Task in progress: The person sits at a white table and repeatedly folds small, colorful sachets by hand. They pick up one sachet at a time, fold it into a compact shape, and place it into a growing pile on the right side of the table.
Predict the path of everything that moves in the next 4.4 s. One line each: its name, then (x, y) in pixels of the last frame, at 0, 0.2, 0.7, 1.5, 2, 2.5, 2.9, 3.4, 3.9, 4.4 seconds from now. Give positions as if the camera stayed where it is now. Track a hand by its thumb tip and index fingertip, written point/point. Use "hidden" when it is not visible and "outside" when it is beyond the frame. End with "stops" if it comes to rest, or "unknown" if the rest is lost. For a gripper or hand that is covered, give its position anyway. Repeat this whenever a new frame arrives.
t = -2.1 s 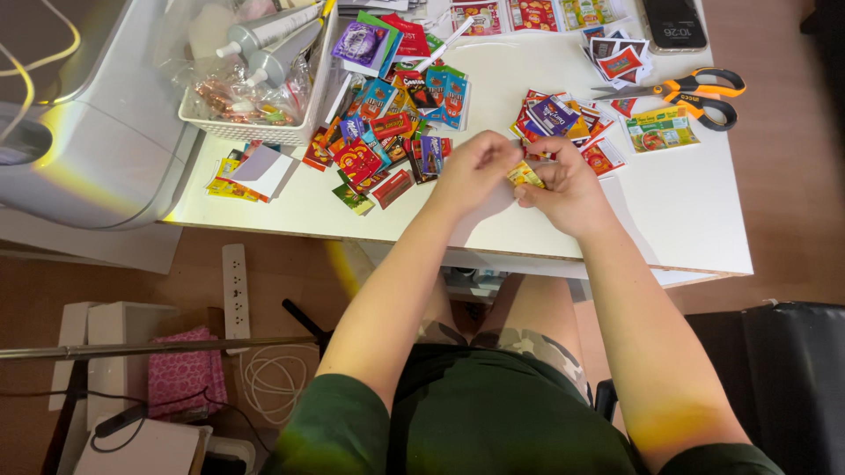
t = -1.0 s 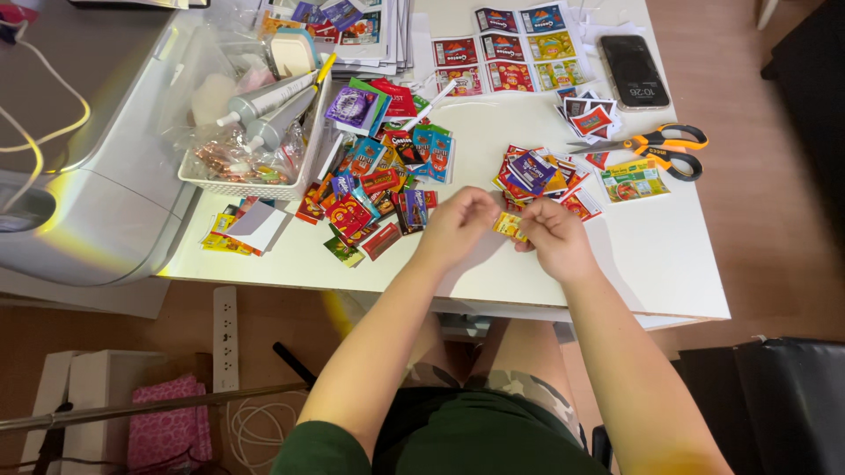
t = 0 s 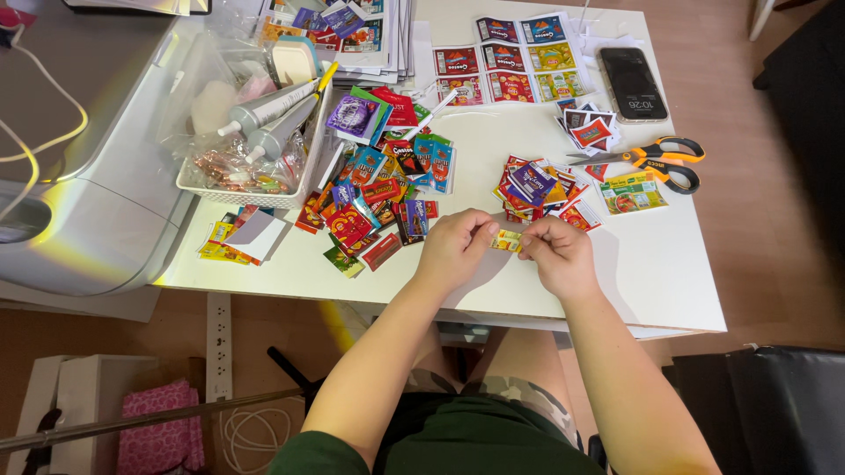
yellow sachet: (508, 241) (507, 244) (481, 242) (421, 225) (387, 215) stops
dark purple sachet: (529, 183) (529, 183) (529, 183) (528, 184) (531, 188) (494, 214) (508, 221) (501, 225) (498, 230) (507, 226)
left hand: (494, 225)/(492, 230) (492, 227)/(491, 232) (470, 227)/(468, 227) (422, 225)/(413, 220) (498, 234)/(499, 228) (486, 218)/(489, 209) (498, 224)/(507, 209) (497, 229)/(499, 214) (497, 230)/(496, 215) (504, 230)/(505, 218)
right hand: (525, 239)/(523, 240) (522, 244)/(521, 242) (517, 235)/(517, 236) (526, 200)/(535, 184) (556, 186)/(555, 179) (497, 232)/(500, 221) (503, 229)/(517, 214) (515, 225)/(517, 208) (517, 227)/(510, 230) (522, 222)/(514, 228)

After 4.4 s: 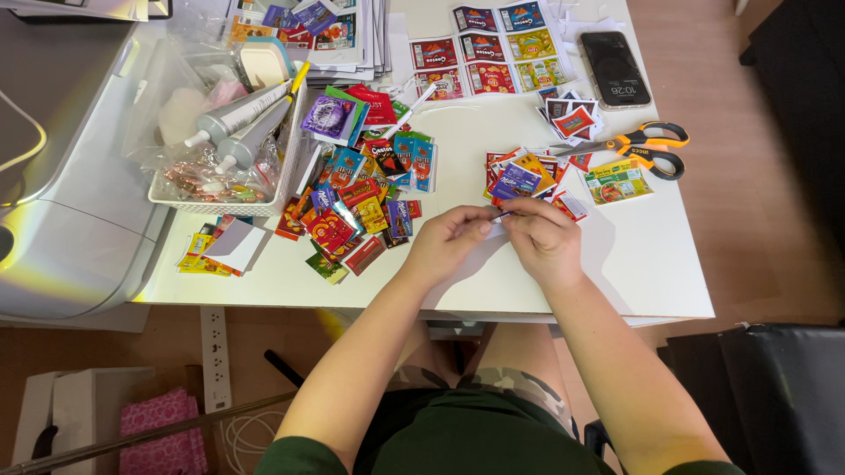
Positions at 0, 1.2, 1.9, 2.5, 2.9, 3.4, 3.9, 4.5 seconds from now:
dark purple sachet: (494, 222) (486, 226) (485, 240) (483, 236) (488, 227) (492, 231) (493, 240) (483, 245)
left hand: (491, 225)/(492, 213) (483, 221)/(485, 214) (483, 223)/(484, 226) (472, 216)/(477, 225) (476, 218)/(478, 217) (477, 229)/(480, 229) (484, 225)/(486, 230) (480, 220)/(482, 225)
right hand: (508, 216)/(501, 223) (494, 227)/(496, 217) (494, 235)/(494, 230) (501, 234)/(497, 233) (507, 227)/(504, 226) (493, 229)/(495, 218) (497, 225)/(491, 223) (493, 240)/(489, 239)

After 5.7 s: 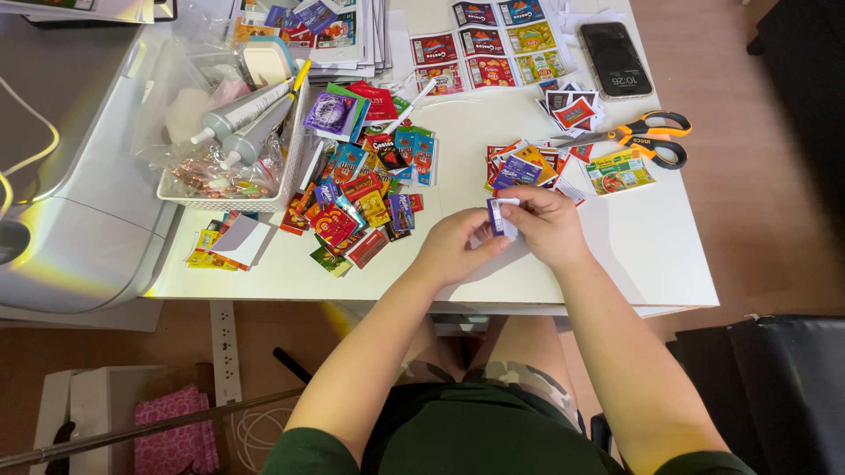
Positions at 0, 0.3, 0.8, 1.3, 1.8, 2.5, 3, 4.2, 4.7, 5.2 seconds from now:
dark purple sachet: (502, 218) (489, 204) (480, 212) (483, 213) (486, 211) (491, 217) (490, 211) stops
left hand: (505, 239)/(499, 231) (475, 206)/(477, 200) (474, 202)/(480, 198) (484, 211)/(485, 200) (479, 211)/(477, 187) (478, 205)/(479, 203) (481, 209)/(481, 198) (479, 206)/(477, 197) (474, 203)/(473, 194) (484, 212)/(482, 188)
right hand: (499, 211)/(498, 196) (492, 215)/(504, 186) (498, 217)/(491, 219) (491, 221)/(490, 206) (490, 217)/(489, 202) (497, 216)/(491, 200) (495, 211)/(498, 199) (495, 213)/(500, 201) (491, 227)/(491, 204) (488, 221)/(494, 197)

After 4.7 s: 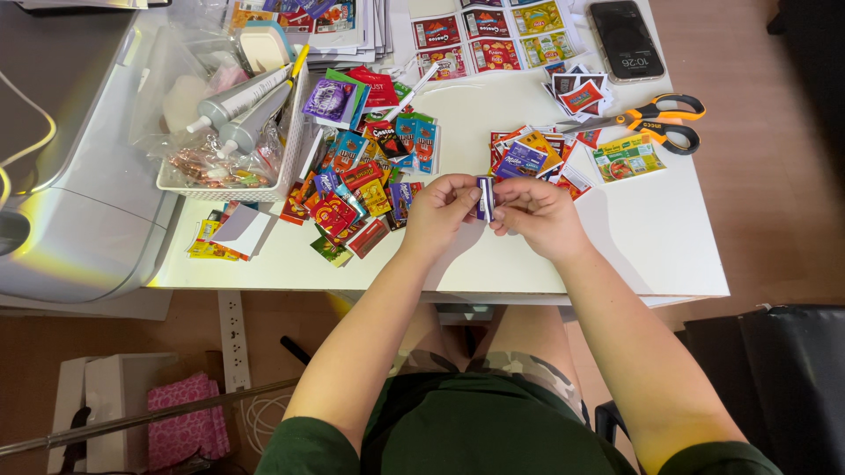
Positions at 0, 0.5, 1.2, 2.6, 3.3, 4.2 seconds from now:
dark purple sachet: (485, 198) (490, 196) (490, 195) (499, 206) (492, 198) (493, 197)
left hand: (477, 191)/(476, 182) (487, 201)/(486, 175) (486, 201)/(488, 182) (490, 208)/(498, 187) (484, 197)/(492, 179) (487, 200)/(492, 179)
right hand: (494, 216)/(494, 192) (492, 210)/(498, 185) (490, 213)/(500, 188) (508, 191)/(508, 186) (495, 217)/(500, 177) (494, 214)/(499, 176)

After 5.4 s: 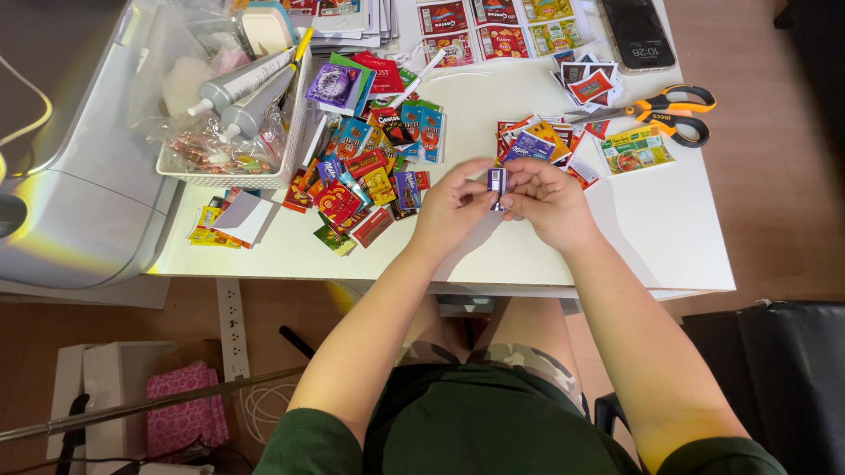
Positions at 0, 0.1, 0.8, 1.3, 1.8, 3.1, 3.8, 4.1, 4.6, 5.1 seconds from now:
left hand: (493, 196)/(493, 163) (493, 194)/(490, 164) (489, 187)/(493, 191) (491, 188)/(492, 190) (491, 188)/(493, 192) (490, 195)/(495, 197) (488, 190)/(491, 194) (487, 184)/(490, 190) (490, 199)/(487, 165) (499, 206)/(495, 197)
right hand: (500, 202)/(504, 167) (499, 201)/(504, 166) (499, 204)/(501, 169) (498, 205)/(501, 171) (497, 205)/(500, 170) (504, 190)/(506, 201) (501, 197)/(501, 205) (497, 200)/(499, 208) (500, 198)/(502, 206) (512, 185)/(513, 195)

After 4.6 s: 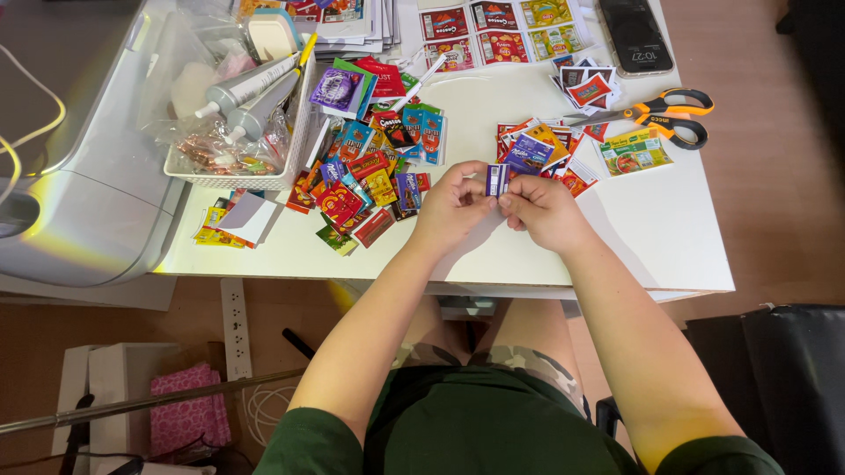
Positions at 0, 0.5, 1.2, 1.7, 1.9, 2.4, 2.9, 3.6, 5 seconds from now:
dark purple sachet: (498, 181) (505, 193) (499, 193) (499, 197) (503, 199) (504, 202) (502, 211) (496, 189) (418, 184)
purple Milka sachet: (529, 154) (529, 154) (529, 154) (529, 154) (529, 154) (529, 154) (529, 154) (529, 154) (498, 166)
left hand: (491, 201)/(488, 168) (499, 208)/(496, 199) (494, 192)/(495, 176) (491, 191)/(494, 185) (495, 192)/(496, 187) (493, 196)/(495, 198) (498, 201)/(498, 201) (477, 186)/(479, 192) (485, 167)/(494, 169)
right hand: (501, 200)/(503, 209) (513, 188)/(513, 197) (503, 196)/(506, 178) (507, 194)/(506, 188) (510, 192)/(508, 190) (514, 192)/(510, 194) (511, 195)/(507, 198) (550, 163)/(554, 151) (502, 190)/(502, 187)

